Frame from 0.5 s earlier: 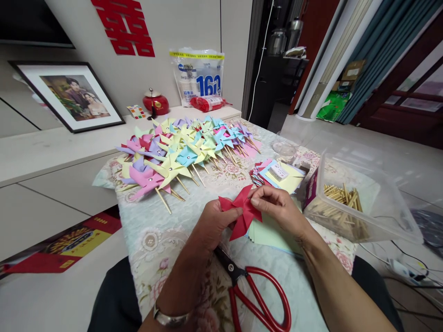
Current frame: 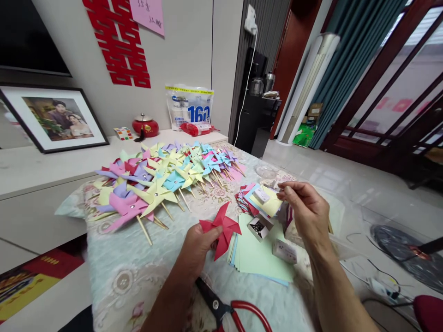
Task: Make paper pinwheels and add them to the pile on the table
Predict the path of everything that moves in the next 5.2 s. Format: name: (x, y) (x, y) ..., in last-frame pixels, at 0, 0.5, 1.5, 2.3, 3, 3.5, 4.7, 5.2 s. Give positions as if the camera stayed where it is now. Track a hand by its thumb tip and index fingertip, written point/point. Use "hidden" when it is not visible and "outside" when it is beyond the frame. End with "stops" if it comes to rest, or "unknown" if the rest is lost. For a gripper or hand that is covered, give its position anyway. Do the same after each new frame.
small metal thumbtack: hidden hidden hidden hidden (249, 222) (242, 227) (235, 234) (234, 234)
left hand: (227, 228)/(219, 235) (225, 228)/(216, 236) (227, 228)/(221, 236) (227, 228)/(220, 235) (228, 227)/(222, 234) (227, 228)/(221, 234) (231, 230)/(225, 234) (234, 232)/(227, 236)
right hand: (284, 188)/(281, 186) (264, 223)/(264, 232) (261, 223)/(258, 227) (257, 215)/(260, 223) (248, 219)/(253, 224) (244, 226)/(246, 228) (236, 230)/(236, 236) (234, 230)/(235, 235)

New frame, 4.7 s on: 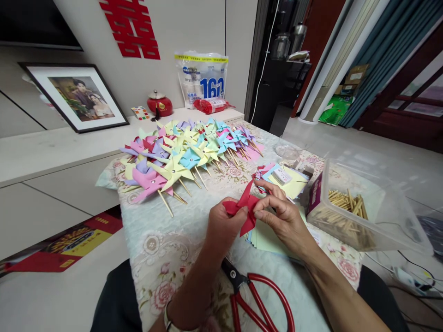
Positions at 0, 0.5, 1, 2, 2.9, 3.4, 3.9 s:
right hand: (255, 209)/(255, 215) (253, 209)/(254, 214) (255, 206)/(256, 215) (253, 209)/(255, 192) (253, 209)/(256, 185) (254, 209)/(254, 188) (255, 208)/(255, 190)

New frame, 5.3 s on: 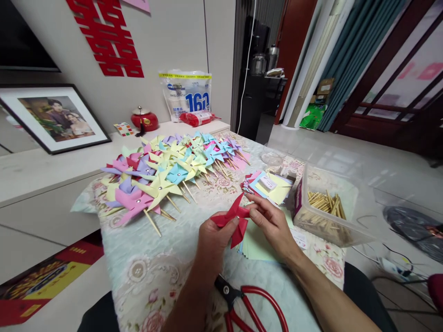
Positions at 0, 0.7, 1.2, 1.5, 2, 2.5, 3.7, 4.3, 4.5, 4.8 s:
red paper pinwheel: (235, 218) (233, 215) (232, 216) (231, 215) (222, 210) (224, 217) (233, 220) (217, 249) (215, 265) (226, 247)
wooden stick: hidden hidden hidden hidden (318, 155) (223, 196) (216, 222) (208, 203) (204, 212) (206, 212)
left hand: (242, 218)/(238, 215) (238, 213)/(237, 214) (237, 214)/(235, 217) (237, 213)/(235, 217) (226, 209)/(230, 207) (229, 215)/(229, 211) (188, 201)/(212, 197) (185, 202)/(193, 200) (194, 200)/(196, 192) (207, 202)/(206, 192)
right hand: (250, 210)/(246, 196) (320, 188)/(315, 191) unknown

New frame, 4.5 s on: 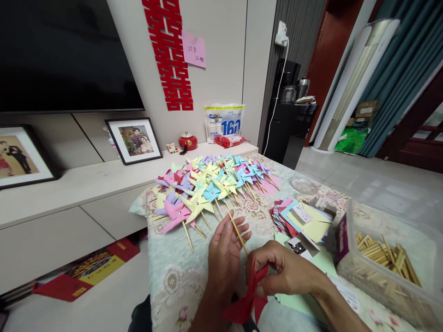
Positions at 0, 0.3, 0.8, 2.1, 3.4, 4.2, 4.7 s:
red paper pinwheel: (249, 297) (262, 279) (264, 249) (259, 261) (294, 216) (266, 237) (283, 231)
wooden stick: (239, 235) (241, 236) (251, 228) (247, 231) (246, 230) (250, 235) (243, 224)
left hand: (230, 222)/(231, 214) (244, 227)/(241, 216) (254, 234)/(252, 225) (250, 234)/(247, 230) (248, 232)/(248, 230) (256, 237)/(249, 229) (233, 223)/(234, 215)
right hand: (255, 301)/(253, 293) (264, 276)/(264, 270) (264, 239)/(264, 245) (263, 254)/(261, 261) (292, 221)/(288, 213) (273, 235)/(262, 226) (285, 232)/(279, 224)

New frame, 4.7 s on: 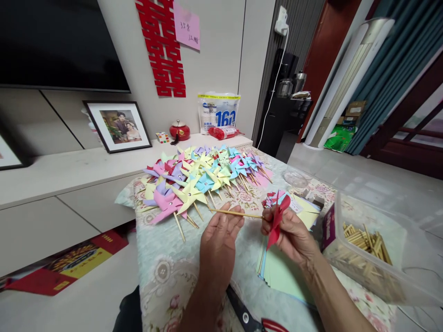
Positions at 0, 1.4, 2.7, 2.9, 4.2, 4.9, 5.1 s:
red paper pinwheel: (277, 220) (257, 242) (258, 233) (259, 233) (262, 233) stops
wooden stick: (237, 214) (246, 221) (253, 224) stops
left hand: (227, 213)/(227, 206) (248, 226)/(247, 221) (249, 227)/(257, 224) stops
right hand: (279, 221)/(273, 214) (261, 230)/(254, 236) (263, 225)/(257, 229) stops

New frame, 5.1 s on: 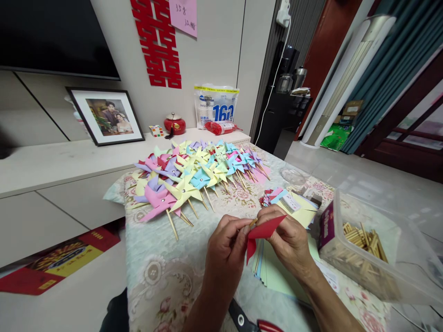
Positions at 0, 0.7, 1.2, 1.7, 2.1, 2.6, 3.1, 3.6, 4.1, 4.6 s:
wooden stick: (252, 223) (254, 224) (252, 223) (253, 224) (254, 223) (255, 224) (257, 225) (257, 229) (233, 242) (210, 236)
left hand: (247, 228)/(256, 225) (246, 230)/(255, 223) (248, 228)/(257, 226) (247, 229)/(257, 227) (249, 228)/(257, 226) (248, 230)/(258, 224) (247, 232)/(259, 224) (248, 237)/(260, 230) (248, 239)/(259, 231) (252, 240)/(259, 230)
right hand: (261, 224)/(257, 231) (262, 225)/(258, 230) (262, 225)/(258, 230) (264, 227)/(257, 232) (266, 226)/(258, 230) (266, 226)/(260, 231) (267, 225)/(261, 232) (271, 229)/(261, 229) stops

